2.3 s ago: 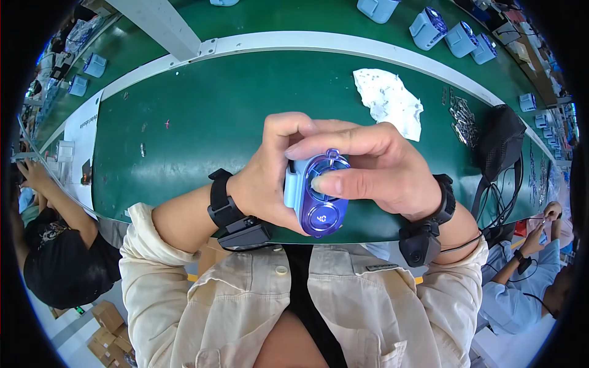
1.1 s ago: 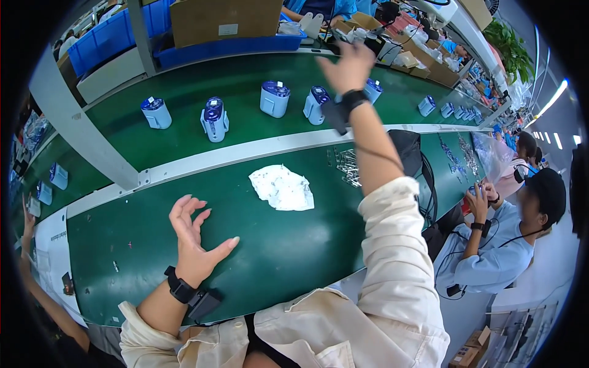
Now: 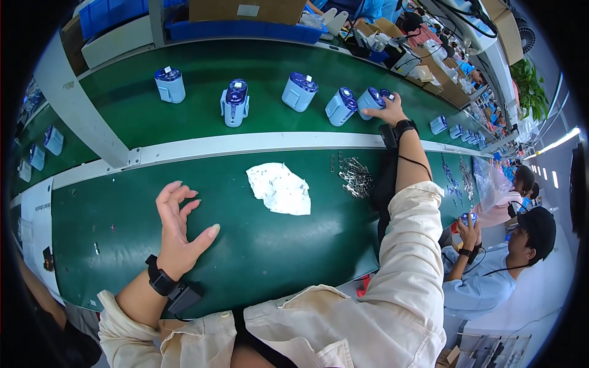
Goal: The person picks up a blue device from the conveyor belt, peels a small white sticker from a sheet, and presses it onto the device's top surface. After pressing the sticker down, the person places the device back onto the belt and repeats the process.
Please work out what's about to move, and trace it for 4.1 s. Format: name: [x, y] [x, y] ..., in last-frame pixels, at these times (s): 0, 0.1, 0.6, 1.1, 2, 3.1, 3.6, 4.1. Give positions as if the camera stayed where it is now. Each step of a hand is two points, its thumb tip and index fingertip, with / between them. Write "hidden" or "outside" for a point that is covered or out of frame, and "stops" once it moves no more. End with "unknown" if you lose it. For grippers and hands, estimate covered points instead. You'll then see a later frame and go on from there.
light blue device with purple top: [387, 98] [386, 98] [392, 101] [307, 84] [142, 176] stops
light blue device with purple top: [370, 102] [370, 103] [375, 105] [266, 131] [120, 218] stops
light blue device with purple top: [300, 92] [300, 92] [300, 92] hidden hidden [229, 242] [232, 254] [232, 259]
small white square sticker: [308, 79] [308, 79] [308, 79] hidden hidden [234, 242] [245, 238] [239, 244]
left hand: [214, 230]/[178, 181] [214, 229]/[179, 181] [213, 228]/[178, 182] [242, 271]/[232, 225] [252, 287]/[256, 248] [240, 266]/[203, 216] [251, 283]/[219, 227] [245, 279]/[219, 228]
right hand: [364, 107]/[380, 100] [365, 102]/[382, 100] [374, 101]/[388, 107] [301, 122]/[307, 99] [279, 78]/[304, 44] [234, 275]/[225, 248] [237, 247]/[235, 241] [238, 253]/[229, 242]

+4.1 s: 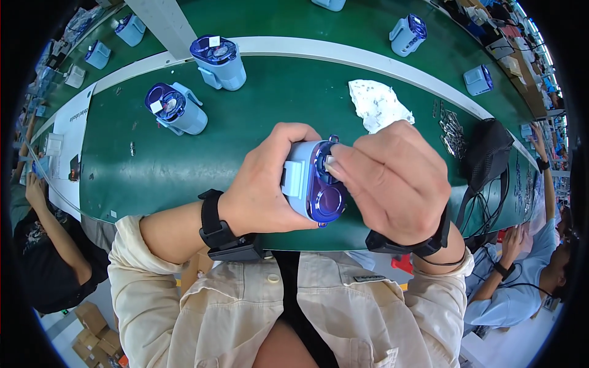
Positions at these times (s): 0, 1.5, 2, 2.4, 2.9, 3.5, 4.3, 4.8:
light blue device with purple top: [315, 181] [313, 185] [313, 176] [313, 167] [307, 109] [327, 9] stops
light blue device with purple top: [329, 4] [329, 4] [329, 4] [329, 4] [329, 4] [377, 7] [309, 201] [312, 195]
small white square sticker: [329, 164] hidden [316, 160] [326, 125] [336, 83] hidden hidden hidden
small white square sticker: outside outside outside outside outside [298, 20] [321, 191] [322, 165]
left hand: [325, 209]/[316, 136] [323, 210]/[323, 138] [326, 211]/[319, 123] [322, 203]/[318, 123] [329, 169]/[280, 78] [328, 153]/[285, 82] [307, 244]/[352, 161] [315, 226]/[337, 156]
right hand: [341, 170]/[342, 149] [328, 177]/[291, 154] [336, 147]/[292, 139] [324, 152]/[296, 133] [327, 56]/[287, 71] outside [371, 198]/[344, 134] [333, 194]/[335, 176]

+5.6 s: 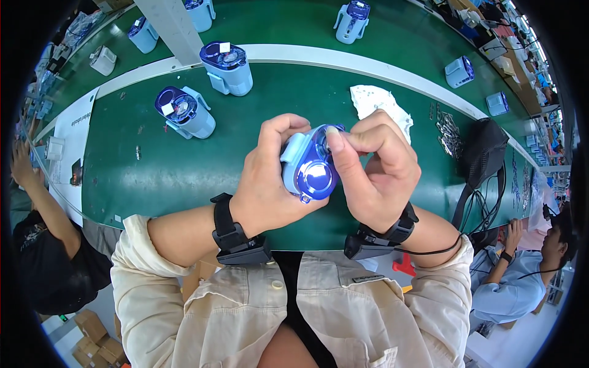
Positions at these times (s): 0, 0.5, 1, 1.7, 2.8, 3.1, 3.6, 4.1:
light blue device with purple top: [311, 164] [320, 158] [323, 170] [322, 163] [318, 158] [318, 159] [324, 165] [321, 167]
small white square sticker: [330, 134] [331, 142] [332, 151] hidden [329, 144] [328, 143] [323, 150] [318, 157]
left hand: [328, 188]/[301, 120] [336, 195]/[312, 122] [335, 198]/[321, 126] [332, 196]/[313, 123] [332, 177]/[315, 116] [332, 184]/[312, 115] [330, 190]/[314, 128] [328, 195]/[307, 129]
right hand: [332, 138]/[346, 144] [342, 124]/[310, 122] [339, 136]/[303, 129] [330, 129]/[303, 117] [337, 156]/[340, 135] [348, 156]/[345, 126] [328, 148]/[287, 105] [330, 135]/[287, 104]

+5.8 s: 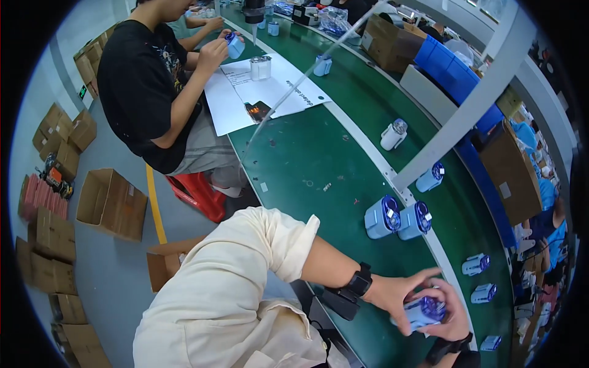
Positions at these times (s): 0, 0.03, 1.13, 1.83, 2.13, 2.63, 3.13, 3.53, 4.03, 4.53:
light blue device with purple top: [424, 312] [418, 319] [404, 301] [397, 302] [392, 302] [392, 304] [389, 299] [384, 306] [383, 304] [387, 308]
left hand: [409, 324]/[436, 266] [402, 332]/[438, 279] [389, 319]/[422, 287] [390, 318]/[422, 287] [383, 319]/[419, 290] [388, 320]/[421, 291] stops
right hand: [425, 328]/[437, 273] [415, 338]/[430, 283] [413, 305]/[420, 302] [412, 309]/[424, 299] [412, 312]/[423, 299] [413, 305]/[426, 284] [422, 302]/[424, 278] [414, 305]/[422, 279] [426, 304]/[422, 277] [422, 303]/[424, 280]

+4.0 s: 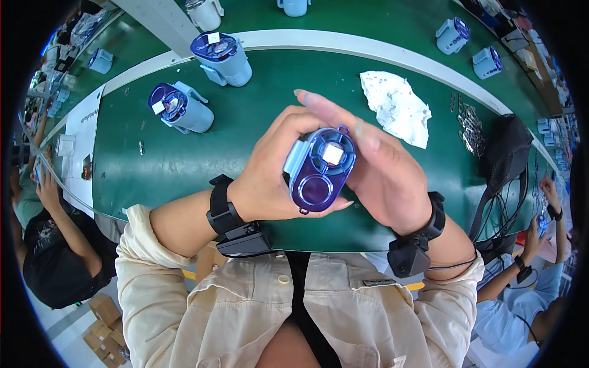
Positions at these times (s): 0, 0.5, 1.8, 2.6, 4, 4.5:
light blue device with purple top: [320, 168] [332, 164] [478, 54] stops
light blue device with purple top: [294, 6] [294, 6] [402, 26] [316, 155] [314, 167] [311, 167]
small white square sticker: [332, 155] [338, 142] hidden hidden hidden hidden
left hand: [339, 203]/[333, 127] [341, 194]/[337, 121] [349, 185]/[312, 88] [338, 213]/[327, 97] [334, 207]/[313, 120] [334, 203]/[316, 122]
right hand: [346, 141]/[307, 101] [341, 143]/[319, 99] outside [356, 193]/[331, 98] [333, 148]/[335, 133] [335, 170]/[329, 144]

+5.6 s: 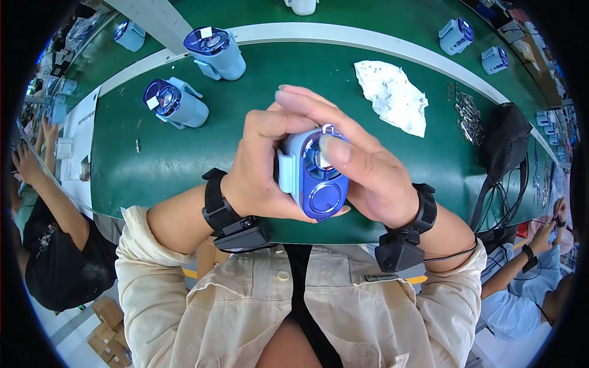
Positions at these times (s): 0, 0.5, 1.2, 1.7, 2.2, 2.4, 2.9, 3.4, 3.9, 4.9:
light blue device with purple top: [315, 173] [312, 165] [311, 170] [320, 156] [424, 23] [425, 21] [429, 10] stops
white device with silver top: [302, 6] [302, 6] [302, 6] [302, 6] [302, 6] [302, 6] [316, 33] [278, 131] [290, 143] [286, 139]
small white square sticker: hidden hidden hidden hidden hidden hidden [367, 11] [325, 114] [331, 134] [314, 124]
left hand: [332, 215]/[306, 126] [331, 211]/[307, 119] [329, 207]/[304, 124] [333, 207]/[307, 108] [341, 192]/[310, 87] [343, 192]/[312, 92] [334, 150]/[278, 55] [328, 160]/[292, 72] [338, 193]/[312, 99] [333, 181]/[314, 101]
right hand: [332, 141]/[282, 106] [331, 151]/[288, 108] [323, 164]/[283, 106] [332, 127]/[296, 90] [436, 4]/[430, 5] outside [364, 45]/[346, 4] [350, 148]/[345, 101] [344, 141]/[333, 120] [329, 150]/[314, 110]

